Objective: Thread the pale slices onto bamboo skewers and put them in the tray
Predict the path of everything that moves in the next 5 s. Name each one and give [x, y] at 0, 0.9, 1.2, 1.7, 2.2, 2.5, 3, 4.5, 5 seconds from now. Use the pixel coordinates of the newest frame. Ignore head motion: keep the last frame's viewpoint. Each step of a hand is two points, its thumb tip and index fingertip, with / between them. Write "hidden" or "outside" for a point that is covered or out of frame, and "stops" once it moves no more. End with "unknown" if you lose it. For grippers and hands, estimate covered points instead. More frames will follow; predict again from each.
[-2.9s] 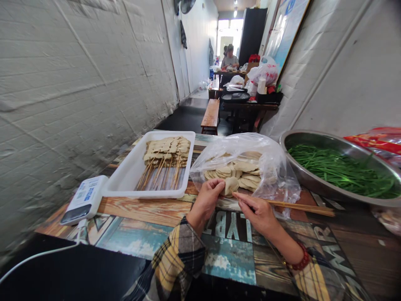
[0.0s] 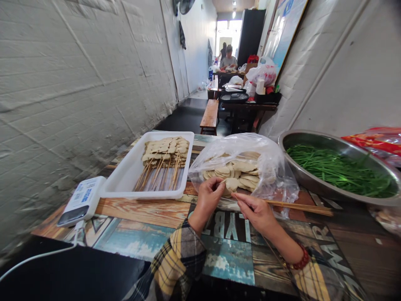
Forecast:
bamboo skewer: [256, 227] [255, 227] [255, 226] [253, 227] [253, 227] [253, 226] [266, 217] stops
pale oval slice: [232, 184] [234, 186] [235, 186] [230, 184] [230, 185] [233, 188] [247, 181] [246, 181] [244, 182]
left hand: [226, 184]/[227, 185] [228, 186]/[229, 188] [230, 184]/[230, 185] [226, 180]/[225, 187] [227, 181]/[227, 190] [235, 187]/[232, 195] [218, 179]/[219, 178] [223, 190]/[223, 191] [229, 192]/[227, 191]
right hand: [238, 202]/[231, 195] [238, 200]/[232, 201] [238, 197]/[233, 198] [236, 201]/[232, 204] [236, 200]/[233, 206] [237, 198]/[235, 205] [252, 189]/[248, 194] stops

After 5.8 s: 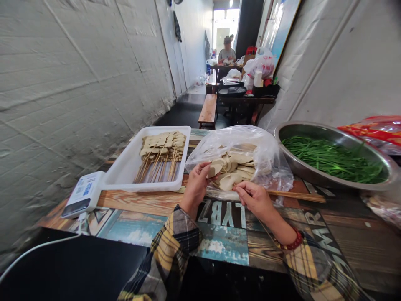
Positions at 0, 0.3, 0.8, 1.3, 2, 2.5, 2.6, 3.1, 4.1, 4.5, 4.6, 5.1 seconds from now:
pale oval slice: [230, 181] [227, 184] [225, 189] [226, 189] stops
left hand: [212, 167]/[210, 165] [215, 170]/[212, 167] [209, 168]/[208, 162] [210, 168]/[209, 163] [213, 170]/[212, 167] [217, 171]/[216, 169] [217, 171]/[215, 169] [212, 169]/[211, 169] [214, 171]/[213, 174] [213, 170]/[214, 171] [214, 170]/[214, 171] [215, 171]/[214, 175]

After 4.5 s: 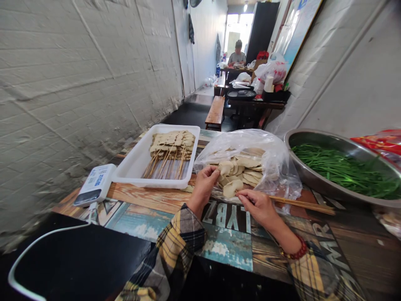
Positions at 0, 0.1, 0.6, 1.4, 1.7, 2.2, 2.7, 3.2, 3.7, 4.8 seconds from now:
pale oval slice: [232, 189] [232, 189] [232, 187] [232, 185] [228, 183] [230, 183] [231, 183] [231, 182] [231, 181] [231, 184]
left hand: [222, 171]/[222, 172] [222, 171]/[222, 172] [223, 172]/[222, 176] [229, 174]/[227, 173] [224, 171]/[220, 167] [224, 170]/[220, 168] [225, 173]/[221, 171] stops

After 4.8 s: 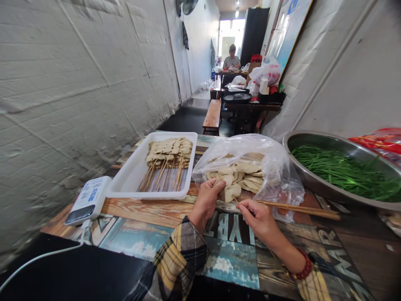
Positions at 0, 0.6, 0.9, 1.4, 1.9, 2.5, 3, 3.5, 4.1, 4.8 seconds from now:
bamboo skewer: [253, 224] [256, 224] [271, 222] [272, 216] [272, 216] [270, 221] [278, 231] [278, 232] [278, 234] [275, 234]
pale oval slice: [232, 193] [236, 196] [255, 183] [255, 181] [254, 181] [247, 189] [249, 206] stops
pale oval slice: [224, 182] [229, 191] [247, 183] [248, 180] [247, 180] [242, 181] [239, 197] stops
left hand: [229, 182]/[227, 185] [230, 182]/[230, 186] [219, 175]/[220, 176] [226, 190]/[227, 186] [228, 186]/[228, 188] [229, 182]/[224, 175] [222, 178]/[219, 175] [226, 180]/[221, 176] [225, 181]/[222, 176] [227, 181]/[224, 179]
right hand: [239, 206]/[237, 213] [241, 203]/[237, 209] [256, 193]/[250, 195] [257, 189]/[251, 193] [256, 189]/[250, 192] [253, 196]/[249, 201] [257, 213]/[254, 218] stops

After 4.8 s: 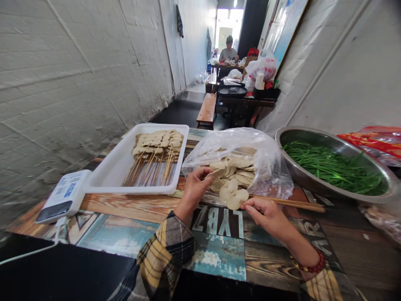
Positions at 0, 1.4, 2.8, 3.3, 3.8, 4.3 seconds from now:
bamboo skewer: [263, 228] [261, 226] [260, 225] [261, 225] [259, 225] [252, 219]
pale oval slice: [237, 200] [237, 200] [236, 198] [236, 197] [234, 196] [229, 191]
pale oval slice: [228, 190] [227, 190] [228, 189] [228, 187] [226, 186] [222, 180]
right hand: [245, 206]/[241, 212] [244, 208]/[239, 211] [244, 206]/[239, 210] [243, 203]/[239, 209] [242, 201]/[238, 207] [236, 197]/[231, 202]

